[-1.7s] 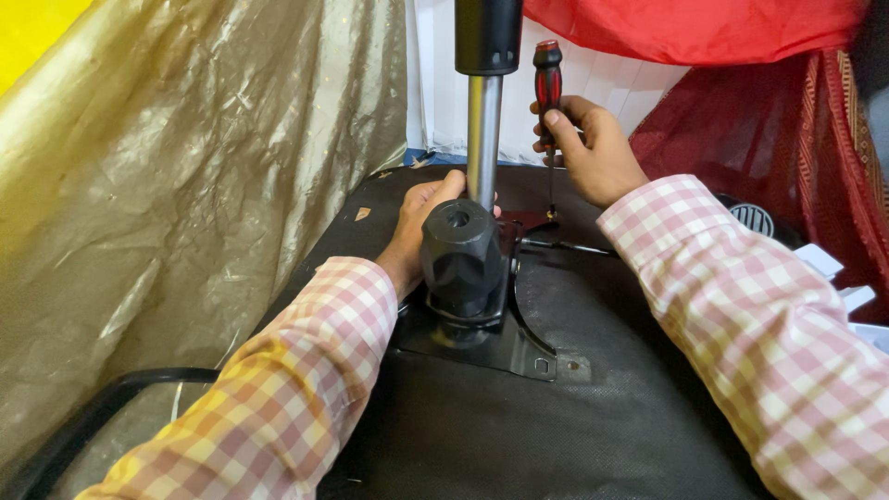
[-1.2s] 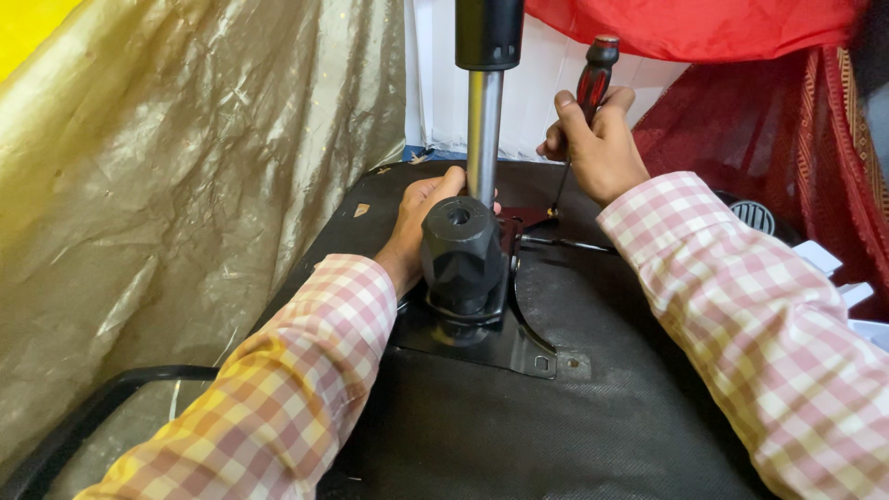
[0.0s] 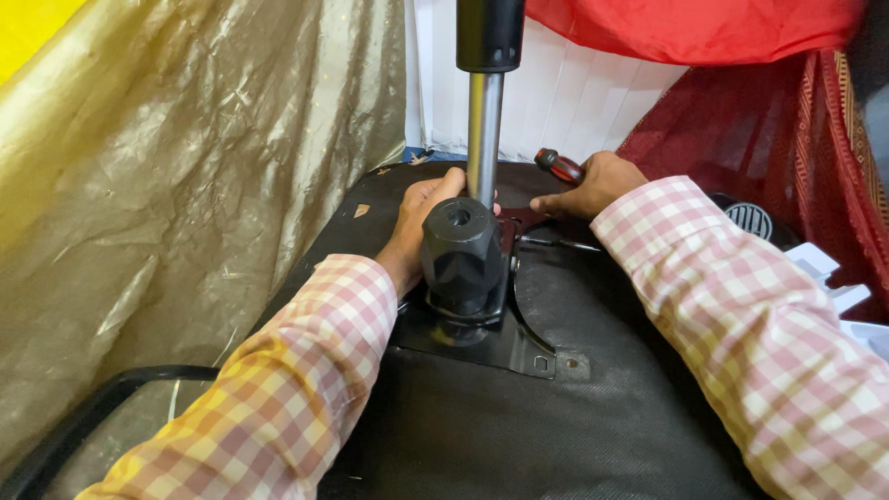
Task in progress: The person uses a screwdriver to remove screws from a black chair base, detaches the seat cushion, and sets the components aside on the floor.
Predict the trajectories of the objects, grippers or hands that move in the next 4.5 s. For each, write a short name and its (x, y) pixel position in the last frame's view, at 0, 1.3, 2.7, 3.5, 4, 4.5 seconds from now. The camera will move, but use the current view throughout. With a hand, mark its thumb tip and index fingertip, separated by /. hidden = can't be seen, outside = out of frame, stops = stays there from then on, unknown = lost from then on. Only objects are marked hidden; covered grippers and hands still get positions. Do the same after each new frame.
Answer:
red and black screwdriver: (572, 174) (660, 126) outside (749, 269) (835, 263) (758, 209)
black chair base with metal seat plate: (475, 254) (474, 241) (453, 238) (458, 241) (447, 239) (450, 242)
left hand: (460, 168)/(490, 196) (459, 170)/(488, 200) (438, 175)/(459, 191) (441, 178)/(468, 202) (427, 180)/(455, 200) (430, 183)/(457, 205)
right hand: (541, 208)/(580, 211) (624, 161)/(627, 162) (852, 362)/(876, 363) (723, 270)/(718, 287) (836, 264)/(887, 233) (747, 215)/(797, 169)

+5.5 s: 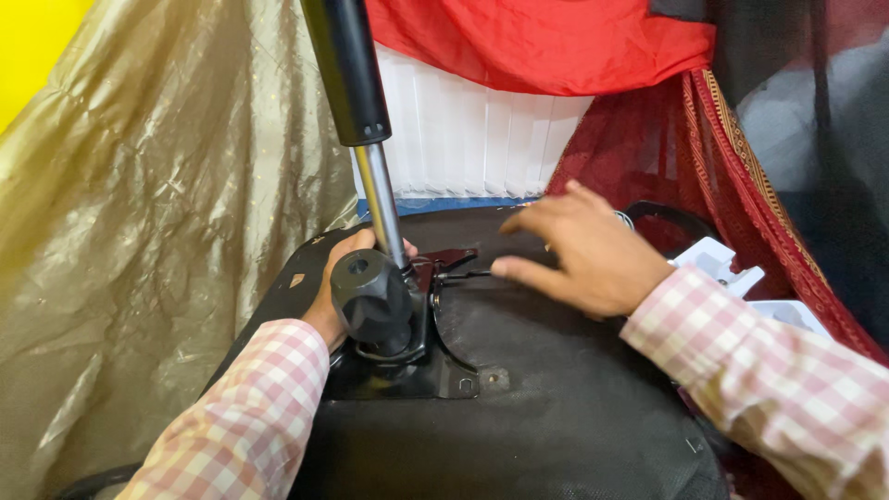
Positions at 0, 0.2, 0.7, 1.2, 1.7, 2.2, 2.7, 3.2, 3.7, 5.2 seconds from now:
black seat cushion: (486, 368) (486, 368) (461, 354) (440, 318) (434, 316) (373, 361) (417, 303) (366, 283) (373, 281) (327, 331)
black chair base with metal seat plate: (397, 278) (397, 270) (390, 239) (392, 201) (393, 200) (400, 209) (443, 200) (465, 226) (454, 223) (443, 247)
left hand: (377, 230)/(404, 245) (372, 233)/(389, 245) (356, 295)/(338, 301) (393, 300)/(339, 239) (383, 295)/(370, 320) (383, 301)/(324, 285) (391, 276)/(392, 290) (405, 273)/(439, 301) (337, 369)/(362, 325) (265, 245)/(301, 235)
right hand: (501, 273)/(509, 231) (464, 283)/(485, 276) (442, 262)/(463, 266) (433, 219)/(449, 220) (427, 201)/(453, 205) (444, 194)/(469, 197) (489, 210)/(511, 230) (487, 252)/(505, 272) (495, 251)/(504, 271) (347, 400)/(345, 302)

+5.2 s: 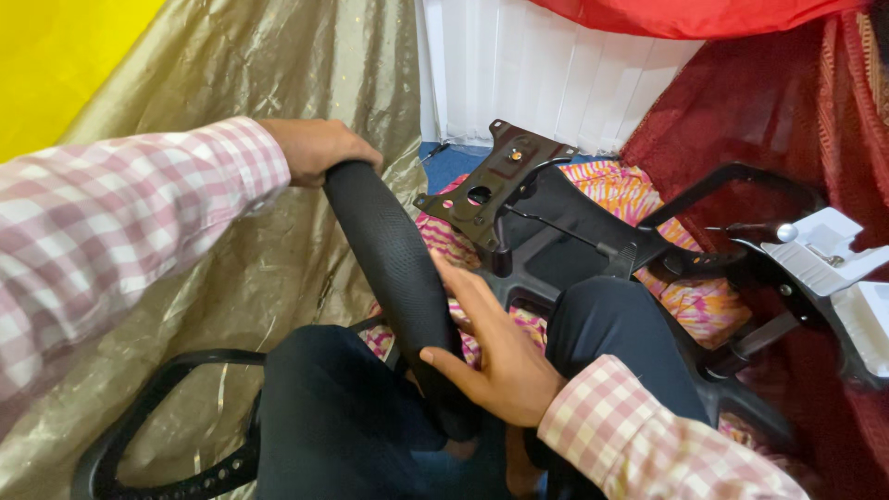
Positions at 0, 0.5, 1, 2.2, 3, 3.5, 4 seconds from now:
black seat cushion: (403, 285) (335, 243) (313, 248) (266, 250) outside stops
left hand: (332, 183)/(369, 177) (262, 186)/(308, 157) (284, 184)/(274, 137) (310, 236)/(271, 199) (526, 35)/outside (513, 110)/(467, 15) (539, 149)/(481, 59)
right hand: (424, 360)/(431, 257) (420, 429)/(407, 332) (439, 361)/(452, 282) (492, 335)/(498, 283) (580, 99)/outside (609, 164)/(649, 64) (584, 180)/(627, 90)

